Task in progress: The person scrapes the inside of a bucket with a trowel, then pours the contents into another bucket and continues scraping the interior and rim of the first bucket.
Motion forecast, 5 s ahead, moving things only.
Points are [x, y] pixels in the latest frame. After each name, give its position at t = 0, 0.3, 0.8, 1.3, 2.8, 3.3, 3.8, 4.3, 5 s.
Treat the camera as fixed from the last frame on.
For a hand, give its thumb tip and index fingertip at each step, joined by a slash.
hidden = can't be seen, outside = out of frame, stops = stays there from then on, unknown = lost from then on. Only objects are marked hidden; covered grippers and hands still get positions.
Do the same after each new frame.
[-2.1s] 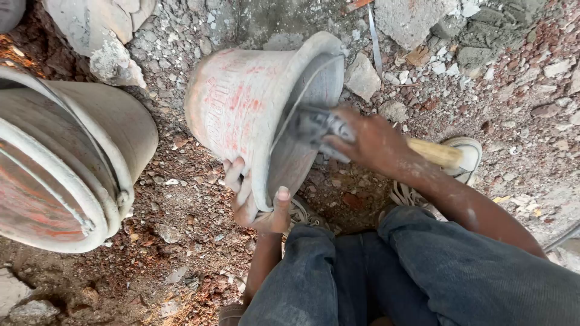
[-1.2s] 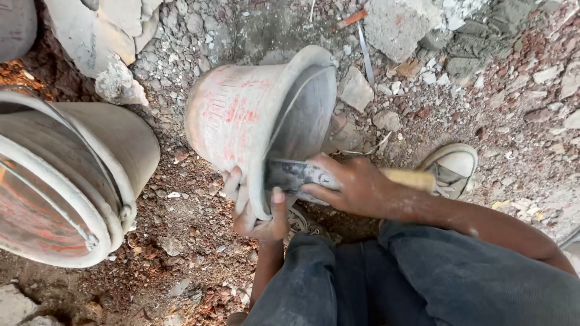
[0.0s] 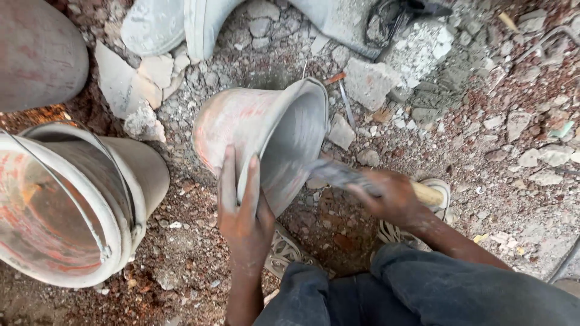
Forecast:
small cement-coated orange bucket: [261, 140] [267, 143] [267, 151] [255, 165] [252, 160] [250, 163] [257, 152] [256, 158] [254, 160]
trowel with wooden handle: [372, 183] [434, 150] [397, 146] [395, 150] [287, 178] [297, 175] [308, 189] [285, 176] [305, 83]
left hand: [252, 186]/[253, 165] [303, 187]/[302, 188] [302, 273]/[305, 202] [244, 214]/[211, 207] [261, 221]/[220, 191] [261, 213]/[232, 187] [283, 202]/[266, 180] [260, 213]/[220, 183] [259, 221]/[213, 210]
right hand: [355, 190]/[354, 187] [429, 150]/[452, 140] [375, 147]/[382, 129] [395, 144]/[407, 124] [278, 184]/[278, 153] [283, 183]/[289, 160] [298, 190]/[300, 160] [273, 192]/[271, 169] [288, 89]/[304, 66]

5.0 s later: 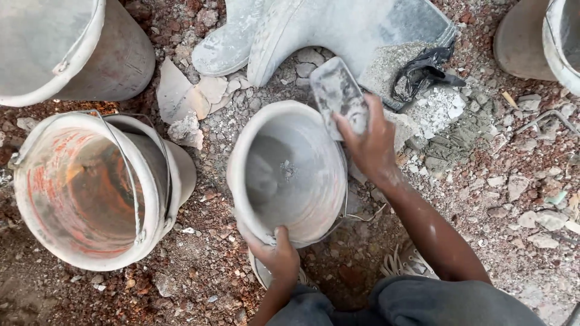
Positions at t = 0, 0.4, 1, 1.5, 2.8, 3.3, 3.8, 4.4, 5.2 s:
small cement-coated orange bucket: [286, 174] [292, 177] [296, 184] [291, 180] [286, 173] [288, 180] [285, 172] [287, 175] [292, 167]
trowel with wooden handle: [349, 116] [363, 117] [366, 143] [389, 188] [390, 152] [385, 148] [397, 135] [402, 103] [392, 123]
left hand: [280, 229]/[240, 211] [283, 231]/[243, 210] [300, 237]/[296, 223] [274, 205]/[269, 161] [270, 188]/[273, 147] [261, 188]/[276, 144] [249, 169]/[259, 131] [261, 176]/[277, 134] [263, 167]/[274, 125]
right hand: [334, 118]/[350, 103] [349, 114]/[367, 99] [355, 139]/[363, 124] [382, 182]/[379, 179] [378, 140]/[380, 143] [361, 142]/[366, 146] [365, 135]/[368, 139] [346, 137]/[355, 123] [326, 143]/[339, 127]

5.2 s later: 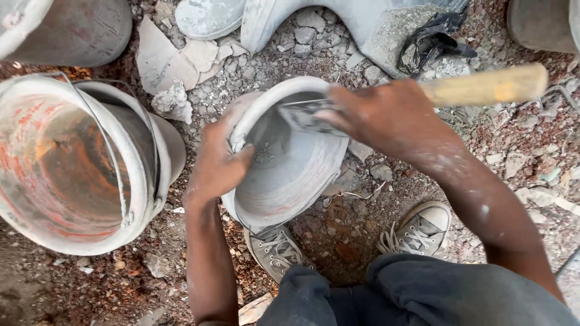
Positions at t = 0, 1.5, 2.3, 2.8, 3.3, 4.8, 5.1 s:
small cement-coated orange bucket: [283, 149] [281, 147] [312, 123] [307, 122] [307, 124] [305, 126] [302, 129]
trowel with wooden handle: [399, 101] [372, 177] [401, 178] [422, 147] [419, 155] [408, 162] [412, 148]
left hand: [249, 148]/[262, 99] [270, 233]/[221, 182] [303, 120]/[323, 57] [351, 135]/[360, 83] [345, 130]/[365, 74] [316, 165]/[323, 121] [310, 170]/[315, 125]
right hand: [322, 122]/[337, 104] [359, 166]/[369, 161] [367, 173]/[372, 146] [381, 139]/[386, 116] [375, 150]/[378, 128] [369, 158]/[364, 131] [372, 141]/[376, 115]

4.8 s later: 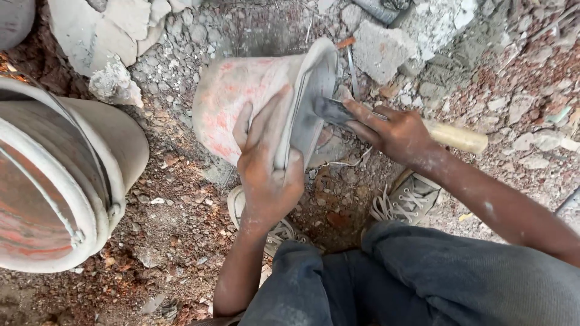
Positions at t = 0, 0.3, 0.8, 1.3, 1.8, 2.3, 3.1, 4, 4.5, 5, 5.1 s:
small cement-coated orange bucket: [265, 110] [262, 114] [264, 122] [264, 124] [265, 130] [265, 130] [258, 131] [260, 121] [260, 129] [262, 128] [258, 125]
trowel with wooden handle: [395, 125] [398, 108] [391, 124] [372, 149] [344, 174] [334, 190] [347, 183] [380, 135] [370, 157] [367, 165] [373, 125]
left hand: [286, 153]/[285, 101] [281, 160]/[276, 108] [280, 177]/[272, 134] [276, 183]/[266, 152] [269, 186]/[261, 176] [271, 189]/[252, 178] [260, 193]/[222, 183] [269, 187]/[258, 167] [275, 192]/[256, 182] [274, 197]/[259, 184] [267, 188]/[254, 169]
right hand: [352, 125]/[343, 96] [354, 105]/[354, 74] [344, 129]/[340, 99] [335, 152]/[333, 123] [327, 172]/[328, 150] [319, 188]/[314, 165] [330, 176]/[326, 151] [341, 134]/[326, 113] [335, 143]/[332, 124] [330, 154]/[325, 135] [338, 121]/[338, 94]

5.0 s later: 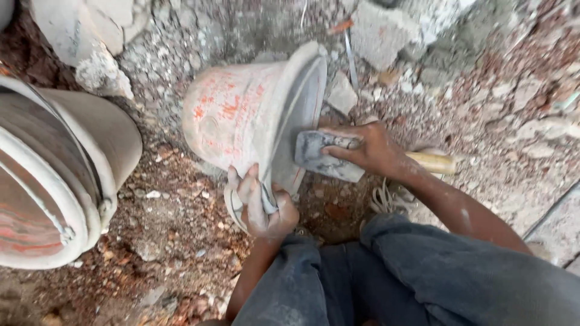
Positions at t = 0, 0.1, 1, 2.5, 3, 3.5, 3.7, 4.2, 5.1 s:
small cement-coated orange bucket: [256, 120] [252, 116] [254, 105] [258, 110] [256, 111] [258, 114] [260, 114] [259, 110] [253, 97]
trowel with wooden handle: [367, 158] [374, 115] [410, 69] [364, 143] [355, 149] [347, 163] [357, 156] [359, 159] [380, 119]
left hand: [270, 192]/[254, 179] [262, 182]/[249, 164] [272, 167]/[254, 130] [271, 182]/[257, 167] [269, 181]/[254, 175] [273, 184]/[257, 176] [273, 184]/[259, 176] [277, 182]/[259, 172] [260, 161]/[249, 122]
right hand: [329, 146]/[324, 126] [337, 111]/[337, 82] [349, 70]/[321, 62] [328, 131]/[322, 112] [324, 137]/[324, 114] [321, 147]/[320, 128] [321, 146]/[315, 126] [329, 146]/[326, 124] [340, 108]/[336, 76]

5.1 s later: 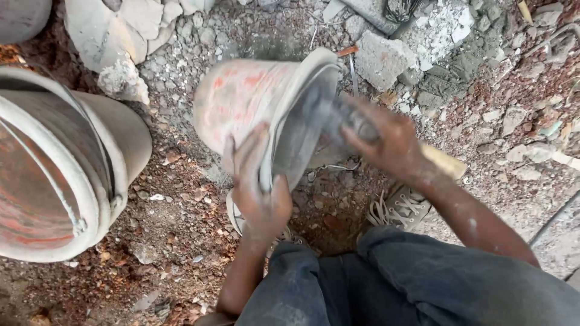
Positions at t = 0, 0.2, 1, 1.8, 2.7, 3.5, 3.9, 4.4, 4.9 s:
small cement-coated orange bucket: [266, 113] [270, 99] [277, 99] [268, 112] [272, 107] [271, 103] [267, 117] [264, 126] [264, 127]
trowel with wooden handle: [381, 136] [414, 99] [397, 119] [381, 145] [405, 102] [407, 86] [381, 123] [357, 153] [338, 168]
left hand: [269, 171]/[262, 136] [291, 143]/[294, 87] [302, 150]/[304, 95] [276, 177]/[272, 144] [293, 160]/[286, 103] [292, 156]/[285, 103] [277, 181]/[266, 148] [273, 192]/[257, 172] [276, 196]/[250, 185]
right hand: [344, 125]/[341, 96] [361, 98]/[353, 74] [352, 106]/[351, 84] [343, 132]/[344, 106] [355, 94]/[340, 88] [349, 85]/[335, 67] [337, 116]/[323, 97] [317, 145]/[314, 122] [312, 161]/[310, 141]

